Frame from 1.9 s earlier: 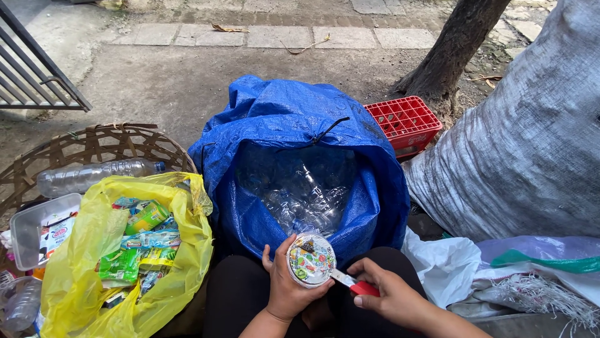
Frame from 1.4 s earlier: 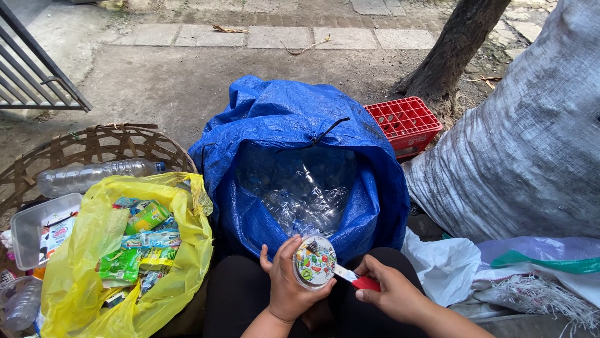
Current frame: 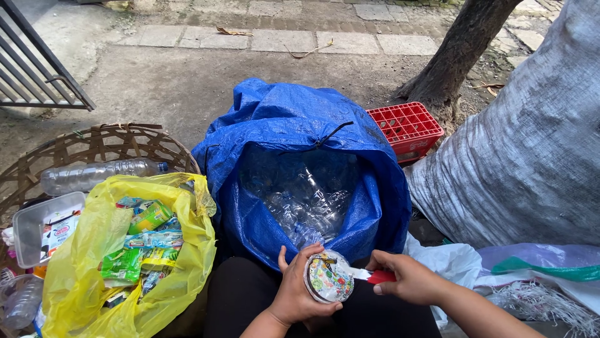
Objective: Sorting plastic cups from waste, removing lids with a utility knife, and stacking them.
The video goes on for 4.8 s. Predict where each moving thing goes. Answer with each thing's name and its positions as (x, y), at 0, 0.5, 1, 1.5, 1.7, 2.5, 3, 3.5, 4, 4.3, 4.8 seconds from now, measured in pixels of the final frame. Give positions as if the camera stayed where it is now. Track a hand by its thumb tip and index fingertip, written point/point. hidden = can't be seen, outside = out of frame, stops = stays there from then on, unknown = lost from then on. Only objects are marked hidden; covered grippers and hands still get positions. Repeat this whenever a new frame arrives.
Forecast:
red-handled utility knife: (377, 277) (377, 275) (382, 273) (376, 280) (375, 280) (363, 280) (372, 278) (369, 271) (373, 272) (374, 274) (370, 277)
clear plastic cup with yellow print: (326, 281) (330, 281) (328, 282) (333, 290) (332, 286) (319, 272) (316, 274) (320, 280) (325, 284) (332, 293) (321, 296)
colorful printed film lid: (330, 277) (333, 277) (331, 279) (337, 288) (336, 283) (321, 268) (316, 271) (320, 279) (326, 284) (335, 291) (327, 290)
left hand: (339, 306)/(325, 251) (345, 306)/(326, 249) (342, 308)/(327, 252) (339, 319)/(336, 259) (330, 309)/(323, 252) (344, 294)/(305, 237) (338, 292)/(304, 240) (337, 298)/(310, 244) (340, 308)/(324, 246) (344, 321)/(333, 253) (323, 315)/(322, 251)
right hand: (380, 293)/(372, 277) (379, 290)/(372, 275) (383, 288)/(375, 274) (386, 293)/(356, 273) (379, 295)/(350, 266) (362, 297)/(346, 260) (367, 287)/(355, 263) (364, 283)/(352, 258) (369, 285)/(354, 262) (371, 288)/(348, 263) (368, 286)/(343, 270)

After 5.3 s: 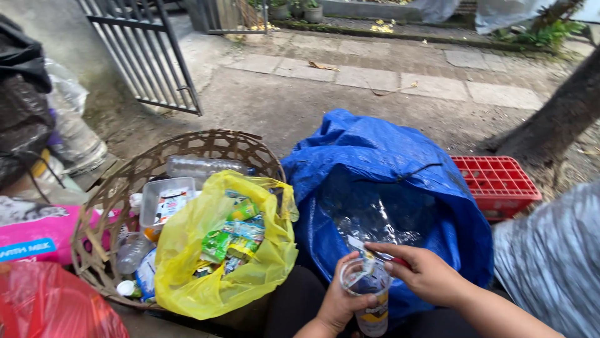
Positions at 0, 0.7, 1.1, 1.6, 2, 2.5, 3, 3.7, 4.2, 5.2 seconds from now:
red-handled utility knife: (394, 262) (291, 240) (357, 216) (417, 303) (430, 313) (451, 316) (431, 297) (424, 274) (421, 294) (419, 297)
clear plastic cup with yellow print: (368, 299) (351, 279) (357, 274) (365, 280) (389, 291) (415, 320) (397, 296) (391, 275) (383, 278) (379, 279)
colorful printed film lid: (367, 263) (235, 259) stops
left hand: (373, 301)/(358, 254) (367, 302)/(341, 252) (376, 302)/(333, 252) (376, 306)/(347, 256) (385, 320)/(378, 262) (402, 337)/(409, 294) (392, 312)/(395, 274) (379, 259)/(381, 247) (373, 261)/(374, 250) (365, 262)/(364, 263)
right hand: (389, 268)/(369, 248) (284, 249)/(275, 225) (343, 210)/(337, 196) (422, 297)/(401, 280) (439, 305)/(412, 283) (440, 303)/(406, 286) (423, 293)/(402, 275) (414, 264)/(405, 248) (409, 273)/(394, 254) (410, 272)/(396, 252)

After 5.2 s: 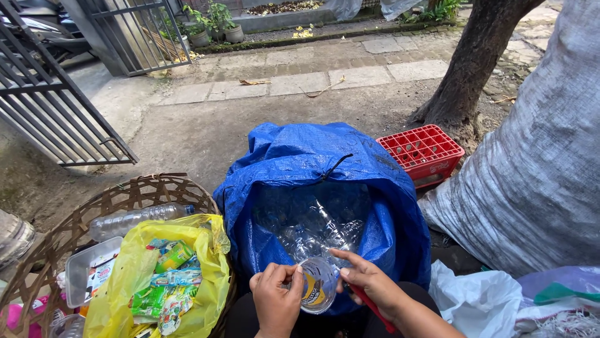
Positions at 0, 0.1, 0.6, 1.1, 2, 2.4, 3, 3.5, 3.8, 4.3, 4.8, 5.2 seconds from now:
red-handled utility knife: (357, 290) (353, 292) (354, 271) (364, 287) (368, 301) (363, 303) (363, 316) (374, 302) (350, 297) (343, 298) (335, 292) (332, 289)
clear plastic cup with yellow print: (316, 285) (317, 288) (312, 282) (303, 275) (326, 286) (328, 288) (336, 308) (323, 305) (328, 318) (321, 326) (314, 325) (309, 317)
left hand: (299, 272)/(299, 274) (302, 274)/(301, 276) (296, 273)/(296, 275) (280, 266)/(287, 271) (325, 302)/(311, 256) (333, 306)/(312, 262) (303, 274)/(303, 262) (314, 282)/(312, 285) (320, 289)/(321, 292) (318, 291)/(318, 291) (312, 289)/(307, 293) (315, 284)/(310, 289)
right hand: (342, 269)/(331, 252) (337, 274)/(325, 254) (345, 264)/(335, 248) (355, 265)/(345, 258) (344, 287)/(337, 264) (347, 281)/(334, 264) (356, 282)/(337, 287) (353, 281)/(339, 251) (343, 301)/(326, 276) (341, 303)/(324, 285) (335, 297)/(320, 285) (334, 291)/(320, 279)

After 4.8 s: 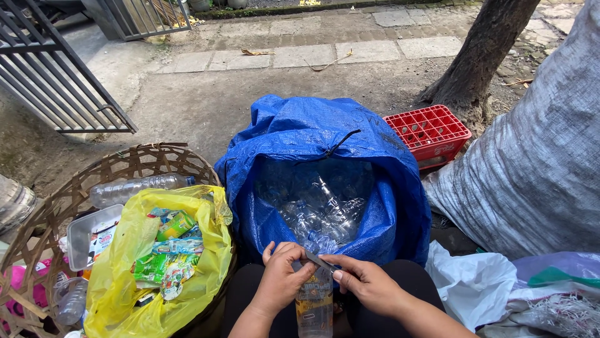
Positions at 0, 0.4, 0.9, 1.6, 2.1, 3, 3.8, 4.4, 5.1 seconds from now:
red-handled utility knife: (337, 270) (334, 267) (365, 248) (347, 265) (343, 268) (338, 268) (342, 262) (374, 255) (352, 268)
clear plastic cup with yellow print: (314, 300) (310, 293) (315, 289) (315, 296) (313, 296) (318, 291) (318, 294) (318, 268) (306, 250)
left hand: (314, 265)/(309, 269) (318, 262)/(312, 266) (313, 260)/(308, 265) (305, 256)/(305, 263) (301, 256)/(302, 263) (316, 259)/(312, 264) (306, 256)/(306, 263) (297, 249)/(296, 250) (282, 245)/(278, 243)
right hand: (337, 275)/(322, 262) (336, 269)/(322, 257) (363, 242)/(355, 231) (344, 264)/(329, 253) (344, 270)/(328, 254) (337, 267)/(325, 254) (340, 265)/(328, 251) (364, 234)/(357, 224) (335, 264)/(327, 252)

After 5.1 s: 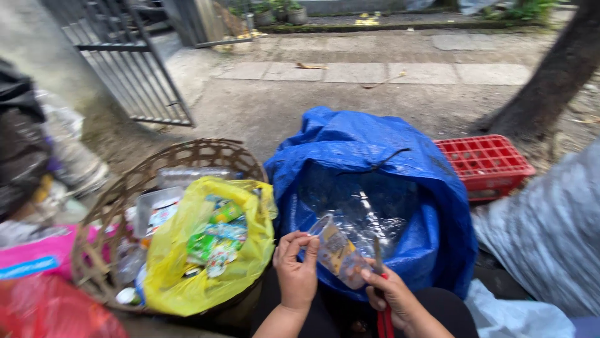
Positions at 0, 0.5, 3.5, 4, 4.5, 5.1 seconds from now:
red-handled utility knife: (382, 280) (351, 280) outside outside outside outside
clear plastic cup with yellow print: (339, 253) (317, 277) hidden hidden hidden hidden
left hand: (318, 244)/(314, 241) (283, 283)/(283, 264) unknown
right hand: (366, 272)/(358, 260) (342, 282)/(330, 275) outside outside outside outside

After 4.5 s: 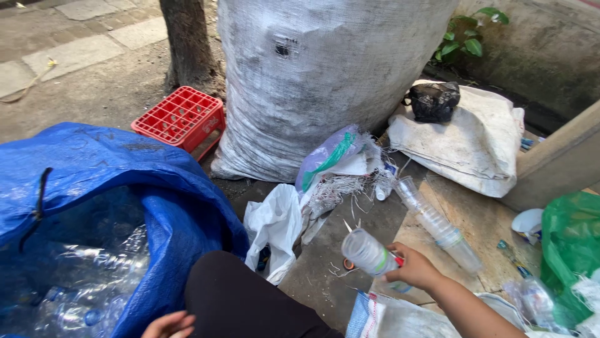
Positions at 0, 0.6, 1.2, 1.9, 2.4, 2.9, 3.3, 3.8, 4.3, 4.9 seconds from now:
red-handled utility knife: (397, 261) (328, 267) (343, 263) (362, 277) (327, 272) (313, 275) (287, 284) (194, 308) (182, 319) (177, 326)
short stack of clear plastic cups: (367, 253) (290, 269) (288, 267) (294, 266) (281, 274) (269, 275) (235, 273) (145, 333) outside outside
stack of clear cups with a green rim: (393, 273) (314, 274) (325, 272) (345, 292) (345, 292) (345, 292) (345, 292) hidden hidden hidden
left hand: (197, 326)/(190, 309) (289, 293)/(279, 245) (280, 284)/(271, 246) (277, 285)/(265, 250) (260, 281)/(251, 264) (244, 300)/(232, 261) (214, 305)/(187, 263) outside/(112, 321) outside/(128, 337) outside/(120, 332)
right hand: (390, 282)/(387, 250) (320, 292)/(316, 258) (344, 293)/(330, 260) (332, 250)/(325, 255) (311, 260)/(305, 262) (302, 258)/(289, 259) (276, 272)/(262, 263) (169, 337)/(157, 325) outside outside

